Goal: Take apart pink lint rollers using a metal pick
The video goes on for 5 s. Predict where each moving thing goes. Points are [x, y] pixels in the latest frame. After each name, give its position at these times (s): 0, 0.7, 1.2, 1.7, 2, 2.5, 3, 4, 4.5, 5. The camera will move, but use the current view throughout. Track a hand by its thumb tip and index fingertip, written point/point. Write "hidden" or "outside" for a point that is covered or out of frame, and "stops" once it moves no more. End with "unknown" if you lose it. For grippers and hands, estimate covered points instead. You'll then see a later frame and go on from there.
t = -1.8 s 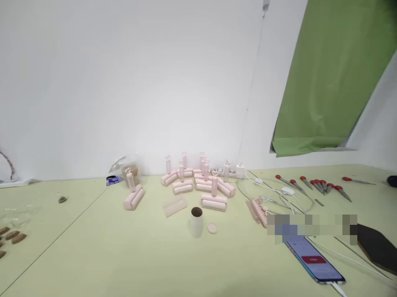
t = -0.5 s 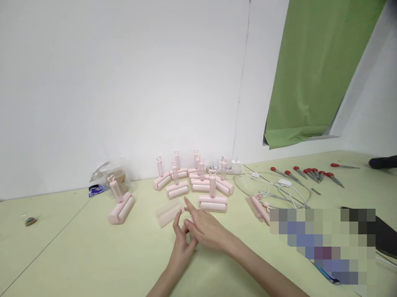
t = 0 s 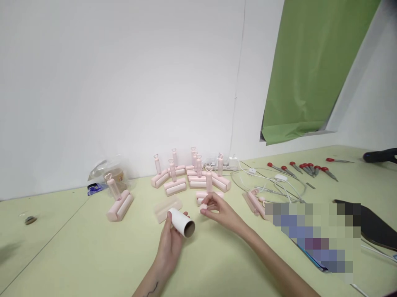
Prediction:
white lint roll: [181, 222] [180, 223] [196, 213] [177, 230] [179, 232] [180, 232] [179, 232] [180, 237] [180, 241] [179, 254]
round pink end cap: [203, 207] [184, 226] [205, 205] [177, 237] [177, 249] [179, 252] [179, 250] hidden hidden hidden
pink roller frame: [257, 204] [257, 204] [257, 204] [257, 204] [253, 199] [250, 201] [249, 208] [194, 230] [184, 257] [183, 269]
left hand: [172, 213]/[178, 211] [177, 217]/[184, 216] [183, 218]/[196, 220] [175, 217]/[178, 217] [177, 218]/[182, 219] [176, 216]/[181, 222] [173, 215]/[178, 220] unknown
right hand: [202, 213]/[202, 208] [186, 242]/[180, 227] [191, 227]/[198, 202] [206, 224]/[199, 209] [248, 198]/[253, 198] [245, 198]/[249, 198] [248, 195]/[242, 200] [193, 213]/[187, 218] [197, 239]/[191, 231] [200, 250]/[199, 250]

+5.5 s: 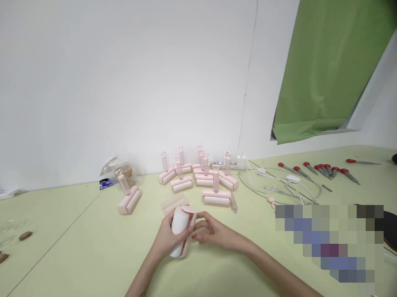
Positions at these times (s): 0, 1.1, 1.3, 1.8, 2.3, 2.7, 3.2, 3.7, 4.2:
white lint roll: [179, 229] [200, 228] [197, 226] [210, 241] [212, 242] [212, 242] [210, 243] [212, 247] [211, 247]
pink roller frame: [189, 231] [196, 220] [193, 218] [208, 229] [209, 231] [208, 232] [207, 232] [214, 237] [214, 236]
translucent pink roller cover: [174, 204] [202, 237] [201, 235] [211, 245] [213, 245] [213, 246] [211, 247] stops
translucent pink handle tube: [234, 202] [234, 202] [234, 202] [236, 197] [239, 203] [211, 216] [208, 216] [214, 222] [210, 218]
pink hanging loop cap: [272, 201] [272, 201] [272, 201] [272, 201] [272, 201] [272, 201] [272, 201] [263, 196] [212, 200]
left hand: [193, 227]/[190, 214] [192, 244]/[189, 225] [192, 243]/[189, 220] [197, 248]/[196, 226] [200, 251]/[199, 229] [201, 253]/[198, 228] [199, 255]/[194, 225] [223, 207]/[220, 209] [221, 210]/[213, 216]
right hand: [198, 235]/[193, 220] [203, 221]/[197, 214] [200, 220]/[194, 214] [230, 201]/[226, 193] [234, 205]/[230, 201] [212, 227]/[212, 224] [230, 221]/[219, 208] [253, 190]/[256, 192] [212, 210]/[205, 207]

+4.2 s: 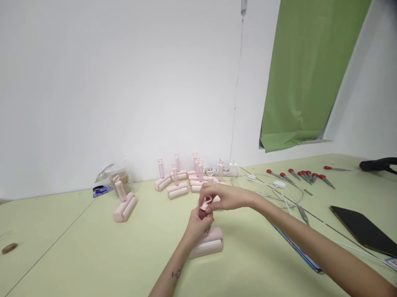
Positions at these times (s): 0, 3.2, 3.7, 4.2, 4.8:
white lint roll: [207, 247] [168, 203] stops
pink roller frame: [208, 236] [167, 197] stops
translucent pink handle tube: [205, 219] [166, 187] stops
pink hanging loop cap: [207, 202] [165, 175] stops
pink lint roller: [125, 205] [127, 200] [124, 219] [172, 208] [175, 203]
left hand: [215, 212]/[208, 218] [134, 205]/[113, 202] [120, 229]/[118, 220] [168, 216]/[164, 205] [173, 215]/[166, 206]

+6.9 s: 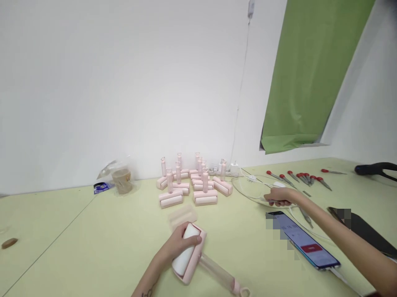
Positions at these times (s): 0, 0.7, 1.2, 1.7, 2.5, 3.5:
pink lint roller: [194, 255] [191, 247] [197, 252] [208, 239] [214, 249] [214, 249]
white lint roll: [185, 250] [182, 244] [189, 244] [199, 226] [174, 216] [177, 194]
translucent pink handle tube: [217, 271] [212, 253] [220, 263] [231, 250] [232, 255] [232, 255]
pink hanging loop cap: [241, 290] [232, 264] [239, 266] [245, 268] hidden hidden
metal pick: [306, 215] [212, 224] [222, 251] [226, 237] [202, 222] hidden
left hand: [199, 237]/[195, 235] [194, 226]/[192, 225] [200, 230]/[198, 228] [209, 221]/[203, 217] [178, 217]/[175, 213] [184, 191]/[178, 185]
right hand: [257, 192]/[264, 197] [205, 223]/[208, 226] [211, 241]/[203, 243] [217, 227]/[218, 236] [193, 217]/[190, 226] [184, 186]/[183, 181]

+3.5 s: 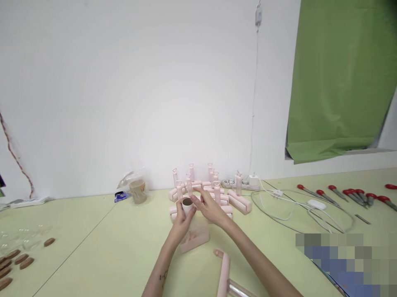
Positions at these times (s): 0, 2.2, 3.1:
pink lint roller: [223, 275] hidden [203, 248]
white lint roll: [187, 208] [156, 235] [156, 235]

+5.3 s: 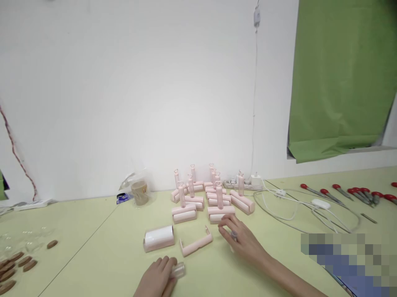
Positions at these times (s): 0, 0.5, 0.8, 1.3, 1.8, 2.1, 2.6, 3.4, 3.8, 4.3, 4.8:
pink lint roller: [197, 244] [197, 244] [195, 245] [173, 238] stops
white lint roll: [159, 237] [159, 237] [160, 236] [151, 222] [147, 223] stops
translucent pink roller cover: [159, 245] [159, 245] [164, 243] [153, 229] [147, 230] stops
translucent pink handle tube: [177, 271] [176, 264] [167, 255] [151, 237] [144, 237] stops
pink lint roller: [221, 212] [221, 212] [221, 212] [221, 212] [223, 220] [220, 256] [205, 270] [212, 284] [215, 284] [216, 288] [242, 279]
metal pick: [233, 236] [226, 241] [211, 239] [192, 233] [214, 240] [231, 245] [261, 254] [253, 294] outside outside [267, 294]
left hand: [174, 276]/[178, 273] [174, 266]/[179, 262] [161, 257]/[168, 249] [142, 244]/[152, 232] [201, 247]/[199, 227] [216, 274]/[205, 243] [188, 238]/[207, 241] [224, 275]/[220, 263] [225, 278]/[221, 264] [226, 276]/[223, 265] [247, 270]/[239, 257]
right hand: [221, 227]/[220, 230] [227, 242]/[224, 243] [207, 245]/[201, 228] [191, 235]/[187, 222] [233, 229]/[227, 218] [223, 255]/[226, 248] [241, 293]/[221, 281] [237, 289]/outside outside unknown

